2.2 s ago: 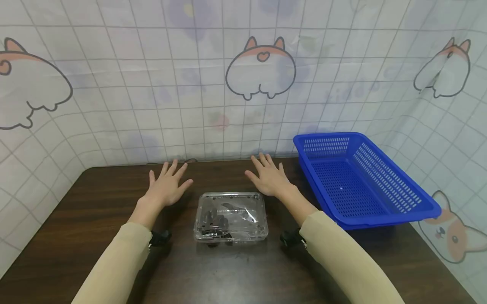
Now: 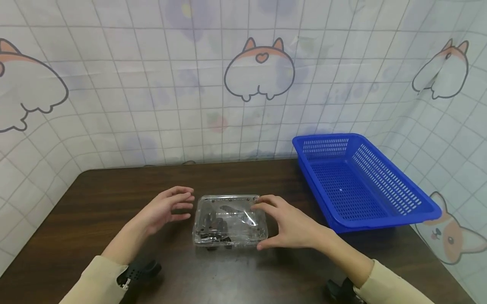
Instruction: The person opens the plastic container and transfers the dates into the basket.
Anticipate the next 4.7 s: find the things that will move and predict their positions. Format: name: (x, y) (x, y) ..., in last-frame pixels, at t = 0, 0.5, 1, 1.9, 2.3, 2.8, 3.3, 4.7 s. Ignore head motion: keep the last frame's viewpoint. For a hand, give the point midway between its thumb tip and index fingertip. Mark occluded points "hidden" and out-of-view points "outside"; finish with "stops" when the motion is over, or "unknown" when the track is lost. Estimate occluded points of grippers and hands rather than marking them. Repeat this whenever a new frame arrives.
clear plastic clamshell container: (230, 220) (229, 219) (228, 218) (225, 212) (226, 210) stops
left hand: (193, 191) (198, 199) (196, 203) (196, 199) stops
right hand: (253, 223) (251, 222) (249, 219) (246, 212) (244, 210) (243, 208) stops

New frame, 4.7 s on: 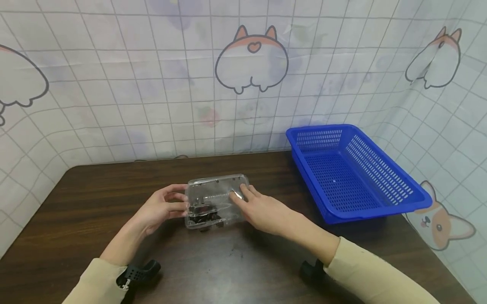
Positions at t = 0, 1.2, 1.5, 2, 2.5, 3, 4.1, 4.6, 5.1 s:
right hand: (236, 201) (240, 199) (240, 193) (246, 193) (245, 189) (243, 178) (246, 156) (247, 157) (248, 162)

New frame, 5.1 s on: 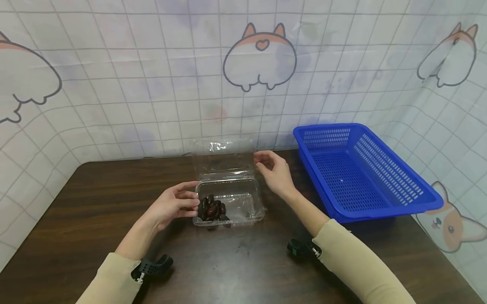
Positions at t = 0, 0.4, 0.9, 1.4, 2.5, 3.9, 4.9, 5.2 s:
right hand: (254, 159) (253, 164) (253, 168) (254, 173) (242, 178) (227, 204) stops

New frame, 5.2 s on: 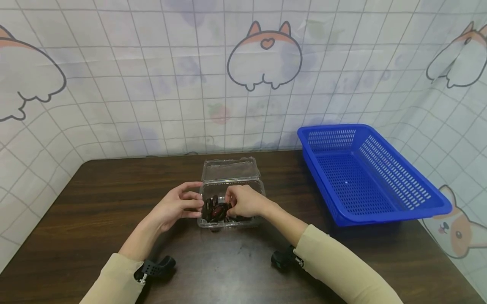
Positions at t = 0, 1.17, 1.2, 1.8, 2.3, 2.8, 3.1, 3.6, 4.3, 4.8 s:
dark brown date: (228, 206) (231, 190) (233, 189) (248, 176) (264, 171) (285, 168) (300, 165) (318, 164) (336, 170) (343, 178)
right hand: (227, 206) (230, 189) (231, 188) (246, 175) (260, 170) (281, 167) (295, 163) (313, 163) (332, 168) (338, 175)

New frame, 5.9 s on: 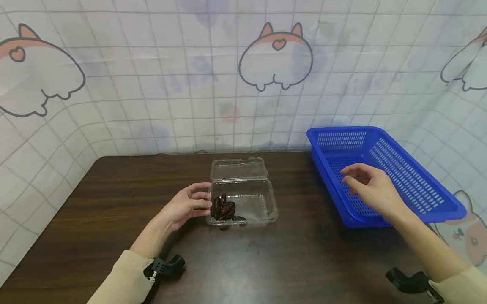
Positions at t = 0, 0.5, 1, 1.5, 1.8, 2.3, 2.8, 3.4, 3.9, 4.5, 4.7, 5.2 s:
right hand: (338, 175) (303, 175) (284, 182) (269, 187) (259, 189) (246, 191) (236, 197) (237, 208) (240, 215) (242, 216) (242, 215) (236, 208)

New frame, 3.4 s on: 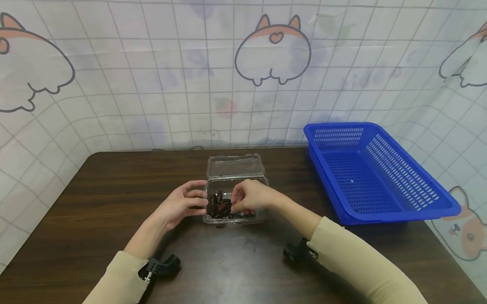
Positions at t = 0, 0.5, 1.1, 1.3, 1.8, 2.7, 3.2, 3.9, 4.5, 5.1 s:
dark brown date: (236, 216) (235, 216) (235, 215) (235, 215) (234, 209) (269, 182) (302, 171) (336, 173) (344, 177) (348, 184)
right hand: (233, 205) (236, 213) (238, 213) (238, 213) (232, 205) (266, 179) (298, 168) (330, 170) (340, 173) (342, 180)

